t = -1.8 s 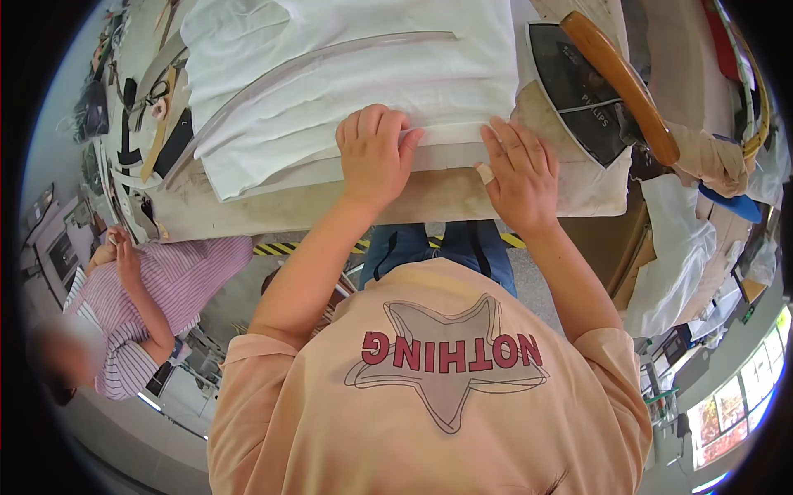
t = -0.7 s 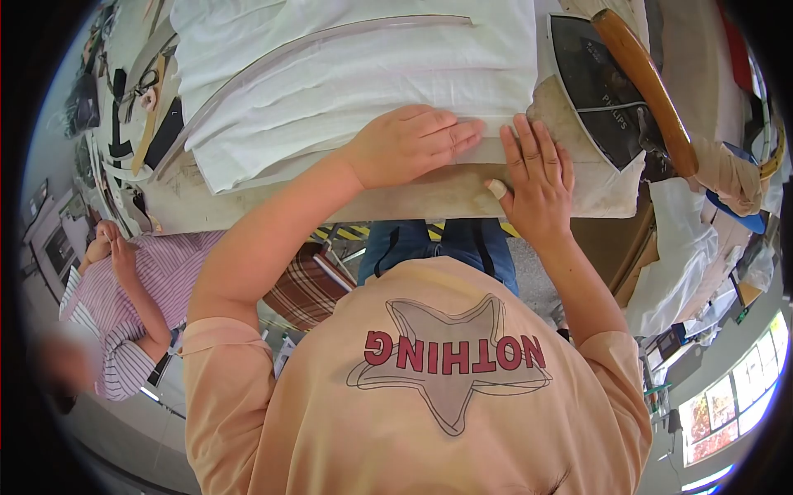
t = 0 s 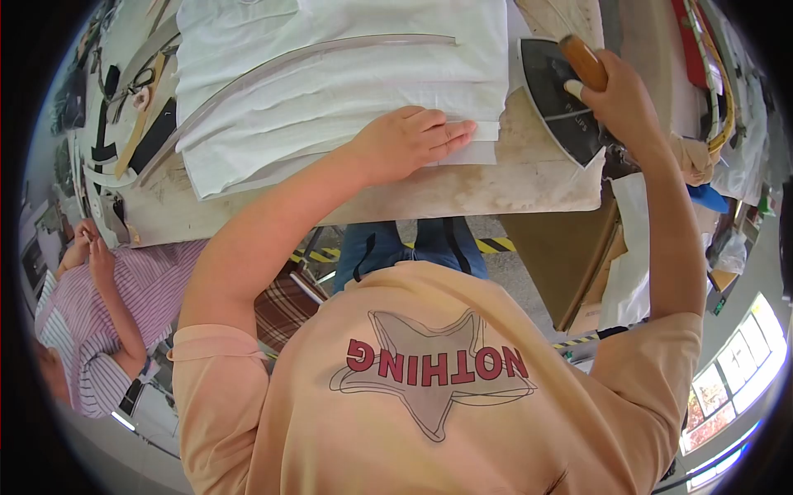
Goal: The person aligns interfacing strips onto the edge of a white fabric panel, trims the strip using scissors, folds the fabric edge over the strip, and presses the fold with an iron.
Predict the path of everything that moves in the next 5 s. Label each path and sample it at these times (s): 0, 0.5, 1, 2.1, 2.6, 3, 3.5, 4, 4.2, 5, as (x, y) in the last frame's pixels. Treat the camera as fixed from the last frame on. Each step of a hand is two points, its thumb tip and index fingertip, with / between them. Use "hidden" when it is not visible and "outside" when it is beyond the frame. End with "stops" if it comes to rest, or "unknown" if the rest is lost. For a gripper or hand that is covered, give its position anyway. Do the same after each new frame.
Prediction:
white fabric panel: (347, 80) (340, 82) (336, 81) (324, 89) (326, 87) (310, 87) (301, 93) (275, 94) stops
steam iron with wooden handle: (572, 99) (538, 158) (503, 159) (465, 162) (428, 155) (429, 161) (421, 160) (367, 161) (367, 162) (387, 164)
left hand: (428, 147)/(463, 134) (420, 148)/(446, 136) (341, 150)/(332, 139) (332, 135)/(319, 136) (277, 156)/(272, 146) (266, 144)/(258, 145) (271, 148)/(254, 150) (219, 181)/(210, 176) (205, 182)/(203, 174) (211, 169)/(204, 167)
right hand: (590, 92)/(592, 65) (537, 177)/(541, 158) (507, 175)/(504, 151) (456, 179)/(452, 152) (417, 169)/(415, 159) (417, 174)/(407, 158) (405, 176)/(397, 154) (334, 184)/(324, 162) (334, 183)/(323, 164) (358, 177)/(354, 163)

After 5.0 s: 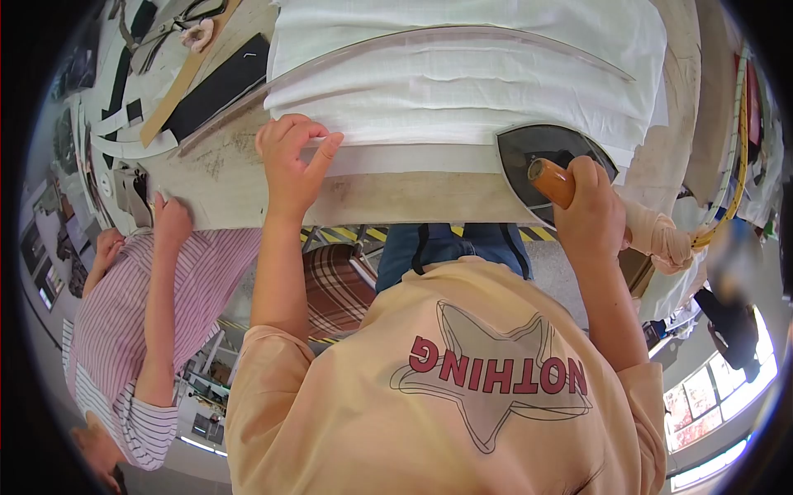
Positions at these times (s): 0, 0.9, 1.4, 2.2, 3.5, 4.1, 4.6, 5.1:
white fabric panel: (465, 68) (459, 70) (455, 72) (420, 66) (359, 53) (342, 51) (378, 30) (461, 23)
steam iron with wooden handle: (555, 173) (554, 175) (552, 175) (454, 158) (359, 158) (329, 163) (277, 162) (630, 203)
left hand: (341, 142)/(326, 136) (345, 132)/(328, 137) (344, 130)/(327, 133) (333, 132)/(319, 134) (283, 146)/(272, 148) (270, 142)/(262, 140) (161, 233)/(160, 233) (303, 175)/(307, 162)
right hand: (563, 191)/(574, 180) (563, 186)/(576, 175) (556, 188)/(570, 176) (445, 198)/(452, 158) (333, 201)/(346, 159) (307, 206)/(310, 162) (244, 207)/(247, 168) (639, 208)/(655, 192)

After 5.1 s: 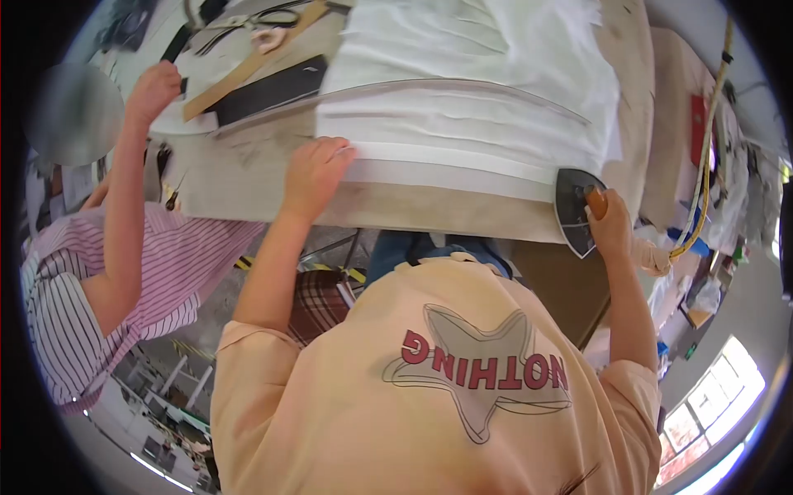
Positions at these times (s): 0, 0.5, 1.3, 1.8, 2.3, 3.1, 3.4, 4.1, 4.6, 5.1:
white fabric panel: (471, 74) (533, 80) (531, 68) (542, 32) hidden (732, 93) outside outside outside (496, 67)
steam iron with wooden handle: (585, 210) (642, 190) stops
long curved metal ruler: (390, 84) (411, 81) (293, 3) (234, 58) stops
left hand: (343, 164)/(349, 153) (420, 87)/(419, 73) (239, 68)/(231, 48) (675, 55)/(648, 59) unknown
right hand: (592, 210)/(603, 197) (665, 186)/(673, 180) (626, 178)/(631, 173) (577, 307)/(581, 292) (642, 19)/(658, 4) unknown

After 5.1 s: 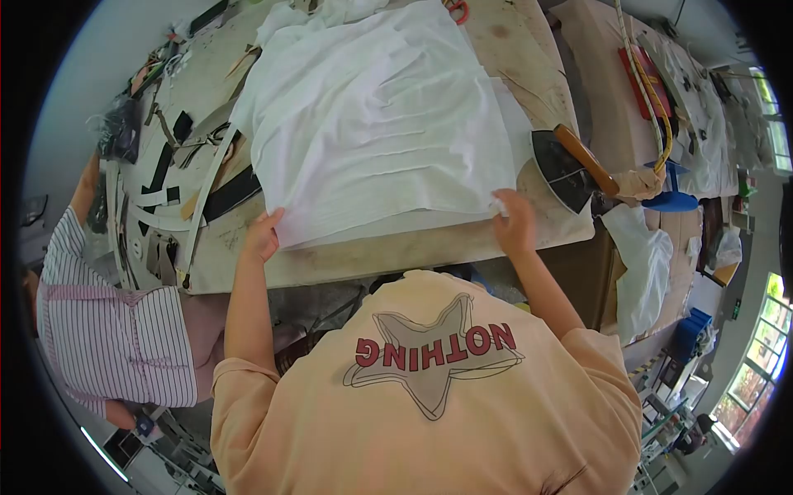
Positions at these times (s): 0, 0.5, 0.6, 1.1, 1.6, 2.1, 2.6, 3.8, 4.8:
white fabric panel: (378, 124) (373, 116) (369, 117) (370, 144) (375, 141) (379, 146) (380, 141) (376, 153) (378, 155)
left hand: (280, 206)/(287, 202) (250, 168)/(260, 169) (226, 161)/(236, 159) (264, 209)/(264, 218) (268, 215)/(263, 218) (269, 240)/(260, 235) (317, 228)/(301, 203) (391, 241)/(394, 207) (445, 235)/(454, 204)
right hand: (498, 213)/(495, 196) (509, 146)/(514, 146) (523, 124)/(520, 127) (502, 178)/(505, 169) (503, 174)/(507, 163) (506, 183)/(509, 171) (504, 177)/(513, 167) (503, 182)/(508, 169) (495, 216)/(498, 186)

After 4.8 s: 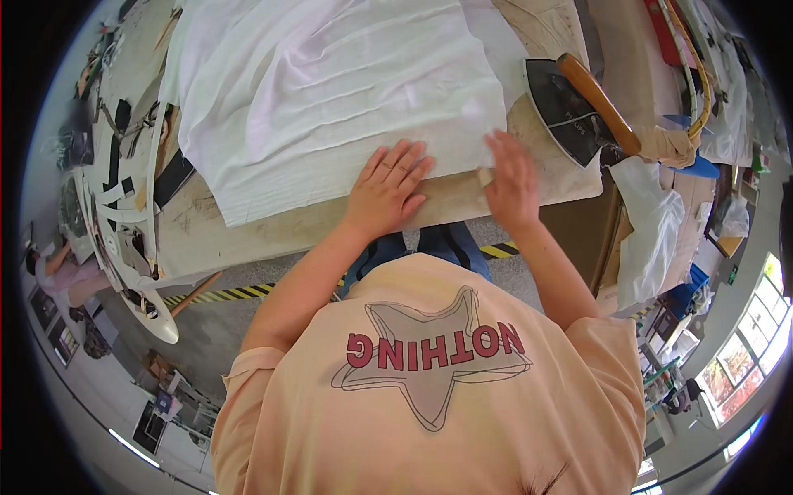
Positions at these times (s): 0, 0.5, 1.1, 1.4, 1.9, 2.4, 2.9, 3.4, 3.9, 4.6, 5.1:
white fabric panel: (341, 93) (338, 94) (331, 64) (331, 64) (331, 64) (331, 64) (331, 64) (331, 64) (331, 64) (312, 72) (325, 93)
long white interfacing strip: hidden hidden hidden outside outside outside outside hidden (105, 27) (164, 3) (164, 3)
left hand: (420, 196)/(430, 159) (377, 209)/(373, 170) unknown
right hand: (484, 173)/(488, 137) (464, 198)/(467, 155) (417, 201)/(407, 158) (410, 204)/(395, 164) (412, 207)/(401, 167) (410, 208)/(405, 174) (415, 209)/(413, 177) (417, 207)/(414, 176) (405, 203)/(404, 173) outside (251, 23)/(236, 17)

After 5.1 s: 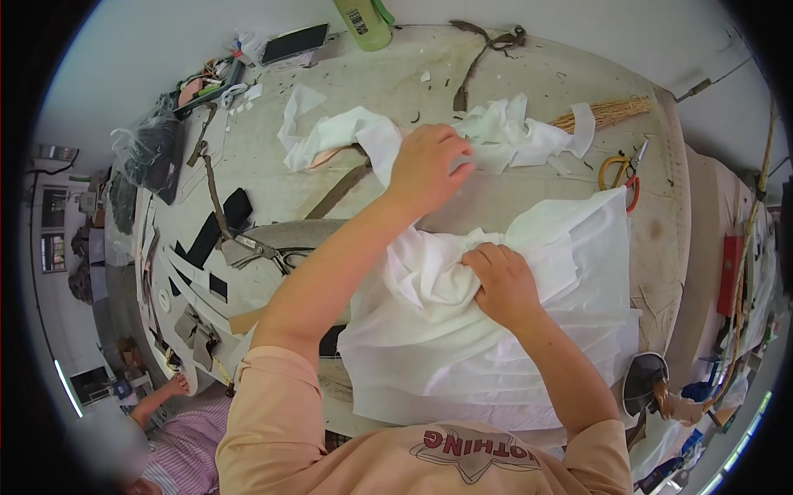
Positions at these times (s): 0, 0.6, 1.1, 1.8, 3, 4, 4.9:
white fabric panel: (477, 322) (477, 324) (473, 312) (476, 313) (490, 307) stops
short white interfacing strip: (475, 126) (494, 127) (438, 46) (311, 138) hidden hidden hidden
sheer white interfacing strip: (506, 130) (506, 130) (506, 130) (506, 130) (631, 31) (564, 52) (535, 372)
left hand: (466, 165)/(463, 152) (488, 145)/(485, 136) outside (302, 102)/(303, 86) (627, 50)/(600, 13) (409, 75)/(402, 71) (204, 345)/(188, 295)
right hand: (480, 278)/(470, 263) (484, 277)/(471, 262) (489, 268)/(476, 230) (484, 268)/(483, 245) unknown

